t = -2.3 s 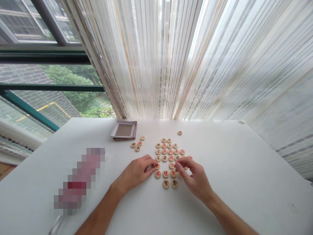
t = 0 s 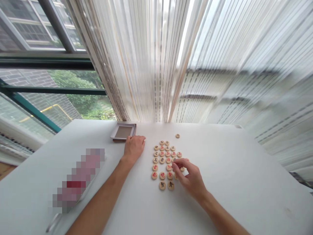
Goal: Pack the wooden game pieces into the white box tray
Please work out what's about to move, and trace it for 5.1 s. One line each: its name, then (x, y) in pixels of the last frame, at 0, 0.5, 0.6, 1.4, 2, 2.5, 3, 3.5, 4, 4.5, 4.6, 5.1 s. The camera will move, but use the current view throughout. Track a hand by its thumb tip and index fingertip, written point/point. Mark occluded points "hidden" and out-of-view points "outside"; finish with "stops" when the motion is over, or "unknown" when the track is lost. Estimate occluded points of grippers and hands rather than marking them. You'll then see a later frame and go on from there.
round wooden piece with black character: hidden (146, 138) (150, 137) (165, 168) (165, 168) (167, 171) (167, 173) (165, 170) (163, 171) (161, 172) (162, 173) (164, 169)
left hand: (144, 140)/(146, 140) (147, 138)/(150, 137) (151, 138)/(154, 134) (164, 174)/(164, 166) (164, 173)/(165, 166) (164, 177)/(167, 170) (165, 179)/(167, 172) (163, 176)/(165, 168) (163, 174)/(163, 170) (163, 175)/(161, 172) (163, 173)/(161, 172) (163, 175)/(164, 166)
right hand: (174, 165)/(173, 166) (175, 164)/(173, 165) (175, 164)/(173, 165) (170, 174)/(168, 168) (169, 174)/(166, 167) (168, 175)/(167, 170) (170, 172)/(168, 173) (169, 174)/(166, 168) (168, 176)/(164, 169) (167, 180)/(162, 173) (167, 179)/(163, 173) (169, 175)/(165, 167)

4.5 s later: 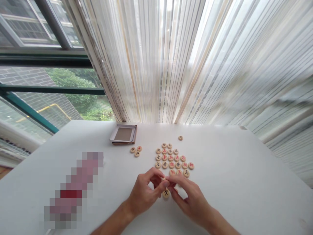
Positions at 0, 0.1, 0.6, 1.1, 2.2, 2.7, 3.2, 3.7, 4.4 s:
left hand: (167, 183)/(164, 180) (166, 181)/(165, 180) (167, 183)/(168, 173) (167, 186)/(168, 174) (168, 190)/(170, 179) (167, 185)/(168, 173) (167, 182)/(167, 175) (167, 180)/(164, 181) (167, 182)/(168, 173)
right hand: (172, 188)/(166, 181) (172, 188)/(167, 181) (174, 183)/(169, 174) (174, 182)/(170, 174) (174, 180)/(171, 181) (173, 183)/(170, 175) (172, 184)/(170, 178) (170, 188)/(167, 182) (173, 183)/(170, 175)

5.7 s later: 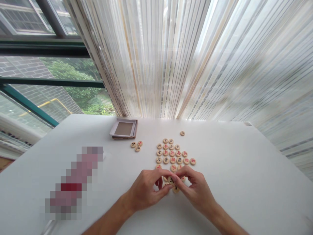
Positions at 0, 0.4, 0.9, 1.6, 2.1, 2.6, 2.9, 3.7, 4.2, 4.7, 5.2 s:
round wooden piece with black character: (171, 180) (170, 174) (169, 172) (178, 164) (178, 167) (168, 166) (166, 166) stops
left hand: (169, 186)/(173, 177) (167, 181)/(170, 170) (166, 178)/(171, 166) (159, 167)/(162, 162) (158, 166)/(160, 165) (158, 166)/(156, 167) stops
right hand: (174, 177)/(174, 179) (175, 178)/(172, 172) (174, 176)/(171, 170) (182, 168)/(178, 164) (180, 168)/(176, 166) (170, 166)/(170, 167) (167, 166)/(168, 168) (167, 165)/(168, 169) (169, 165)/(168, 167) (173, 171)/(166, 170) (176, 171)/(168, 170)

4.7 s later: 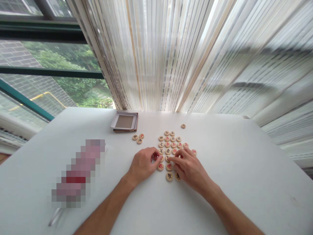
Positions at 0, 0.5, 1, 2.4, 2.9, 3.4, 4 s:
left hand: (160, 157)/(159, 158) (160, 156)/(159, 158) (160, 159)/(159, 160) (169, 175)/(160, 170) (168, 166)/(159, 166) (167, 164)/(159, 165) (160, 152)/(154, 159)
right hand: (176, 161)/(168, 161) (178, 161)/(170, 161) (178, 164)/(169, 164) (185, 172)/(196, 174) (183, 165)/(197, 170) (184, 163)/(197, 169) (190, 157)/(202, 165)

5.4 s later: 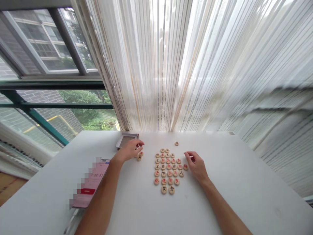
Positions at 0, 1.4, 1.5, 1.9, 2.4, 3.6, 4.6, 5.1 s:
round wooden piece with red character: (141, 154) (168, 167) (169, 167) (171, 162) stops
left hand: (142, 149)/(144, 146) (167, 172)/(171, 166) (168, 172)/(172, 167) (171, 165)/(173, 162) (170, 164)/(173, 160) (169, 167)/(172, 163) (174, 162)/(173, 161) (174, 160)/(173, 161)
right hand: (186, 153)/(185, 154) (172, 168)/(172, 166) (172, 167)/(174, 167) (173, 164)/(172, 162) (173, 164)/(172, 160) (174, 164)/(171, 162) (173, 165)/(173, 161) (173, 167)/(173, 161)

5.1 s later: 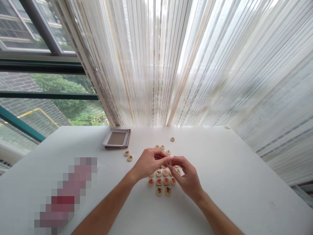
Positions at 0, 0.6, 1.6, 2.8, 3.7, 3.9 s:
round wooden piece with red character: (168, 162) (166, 163) (168, 169) (159, 173) stops
left hand: (172, 160)/(171, 161) (165, 167)/(171, 161) (150, 150)/(152, 148) (160, 175)/(159, 172) (157, 176)/(158, 171) (158, 178)/(159, 171)
right hand: (171, 167)/(171, 160) (168, 169)/(167, 163) (169, 167)/(169, 164) (161, 179)/(156, 170) stops

